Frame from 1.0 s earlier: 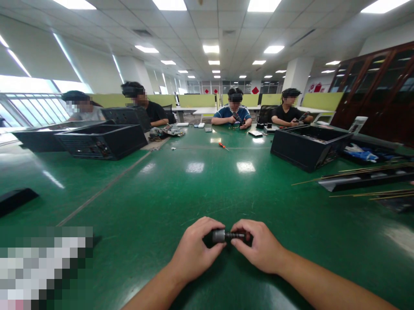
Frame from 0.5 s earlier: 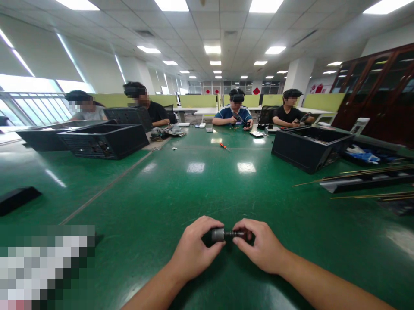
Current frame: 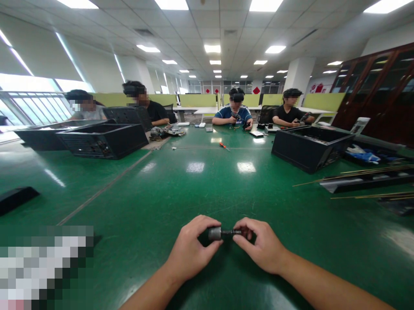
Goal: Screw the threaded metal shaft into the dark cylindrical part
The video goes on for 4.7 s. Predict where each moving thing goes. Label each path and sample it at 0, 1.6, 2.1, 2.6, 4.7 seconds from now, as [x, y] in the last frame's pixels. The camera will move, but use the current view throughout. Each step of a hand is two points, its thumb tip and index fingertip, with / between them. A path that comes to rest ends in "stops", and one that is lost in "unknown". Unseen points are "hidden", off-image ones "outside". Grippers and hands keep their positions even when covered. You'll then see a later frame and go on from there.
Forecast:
dark cylindrical part with metal shaft: [215, 233] [208, 221] [128, 215] hidden [141, 230]
metal coil spring: [238, 232] [248, 223] [247, 225] [241, 230] hidden
left hand: [218, 239]/[221, 230] [212, 225]/[211, 214] [137, 204]/[134, 204] unknown
right hand: [236, 237]/[234, 235] [243, 227]/[242, 225] [241, 230]/[241, 228] [236, 236]/[236, 234] [235, 251]/[229, 245]

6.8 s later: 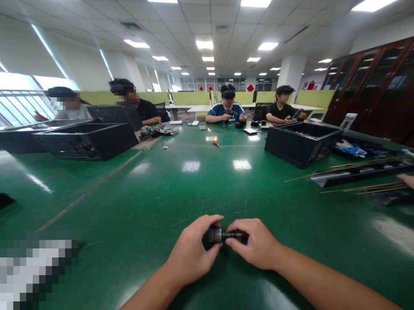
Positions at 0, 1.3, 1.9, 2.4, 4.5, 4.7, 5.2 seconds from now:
dark cylindrical part with metal shaft: [215, 236] [211, 230] [208, 227] [210, 224] [118, 236] [118, 236] [133, 233]
metal coil spring: [233, 235] [234, 229] [234, 224] [233, 223] hidden hidden hidden
left hand: [215, 242]/[223, 220] [212, 235]/[219, 220] [211, 230]/[218, 221] [209, 227]/[218, 217] [194, 217]/[200, 199] unknown
right hand: [230, 242]/[228, 240] [229, 232]/[231, 236] [231, 225]/[234, 232] [229, 221]/[232, 235] [231, 235]/[215, 243] [227, 239]/[215, 245] [225, 246]/[215, 247]

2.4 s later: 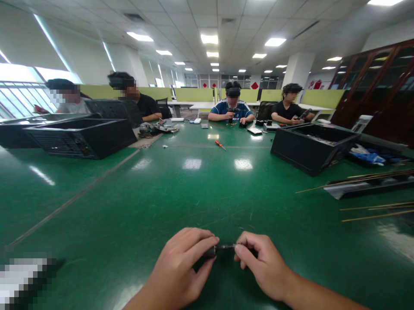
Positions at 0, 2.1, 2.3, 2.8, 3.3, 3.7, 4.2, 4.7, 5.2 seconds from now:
dark cylindrical part with metal shaft: [211, 251] [84, 282] [84, 282] [113, 264] [129, 253] [227, 225] [227, 233] stops
metal coil spring: [238, 247] hidden hidden hidden hidden [240, 222] [241, 233] stops
left hand: [209, 253]/[221, 242] [191, 245]/[199, 222] unknown
right hand: [234, 246]/[238, 262] [238, 272]/[216, 276] [233, 277]/[216, 278] [231, 288]/[217, 281] [229, 289]/[219, 276] [242, 247]/[240, 213] [241, 245]/[237, 236] [238, 237]/[236, 236] [238, 236]/[238, 234]

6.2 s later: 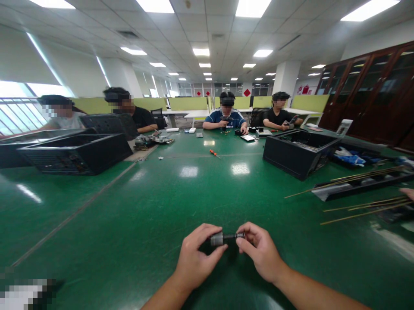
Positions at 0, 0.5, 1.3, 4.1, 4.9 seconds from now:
dark cylindrical part with metal shaft: [217, 239] [216, 239] [217, 239] [97, 300] [156, 245]
right hand: [236, 239]/[237, 238] [238, 239]/[238, 236] [240, 238]/[240, 236] [223, 303]/[205, 296] [228, 288]/[216, 257]

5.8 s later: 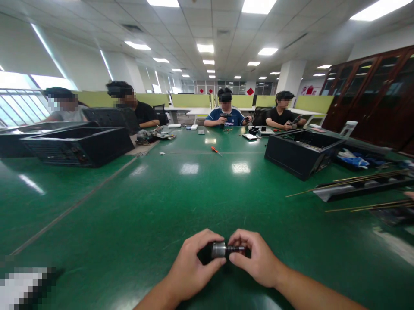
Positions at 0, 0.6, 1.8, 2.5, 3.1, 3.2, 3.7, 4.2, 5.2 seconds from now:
dark cylindrical part with metal shaft: [219, 250] [219, 249] [217, 250] [217, 248] [215, 247] [215, 246] [214, 246] stops
metal coil spring: [234, 250] [236, 247] [234, 247] [236, 245] [236, 243] [238, 242] [240, 241] [241, 240] [244, 237]
left hand: [223, 259]/[224, 245] [223, 257]/[224, 244] [221, 256]/[223, 243] [220, 254]/[222, 241] [219, 252]/[220, 239] [218, 253]/[220, 240] [217, 252]/[218, 239] [217, 250]/[218, 238] [216, 249]/[217, 236]
right hand: [230, 259]/[230, 253] [231, 260]/[231, 253] [231, 252]/[233, 249] [233, 251]/[235, 247] [233, 247]/[235, 244] [234, 247]/[235, 244] [235, 244]/[237, 243] [236, 243]/[239, 241] [239, 240]/[241, 238]

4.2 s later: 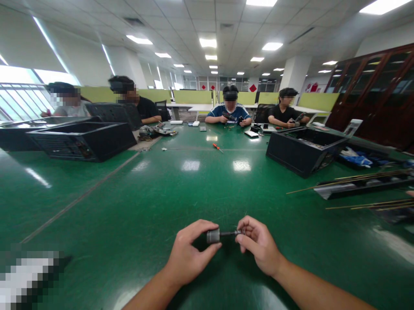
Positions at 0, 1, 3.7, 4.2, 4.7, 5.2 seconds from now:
dark cylindrical part with metal shaft: [213, 236] [212, 235] [80, 291] [150, 263] [191, 246] [217, 235]
metal coil spring: [241, 232] [244, 230] hidden hidden hidden [229, 232]
right hand: [236, 235]/[238, 234] [239, 232]/[240, 231] [234, 275]/[213, 271] [234, 277]/[213, 270] [231, 276]/[213, 260] [233, 248]/[229, 224]

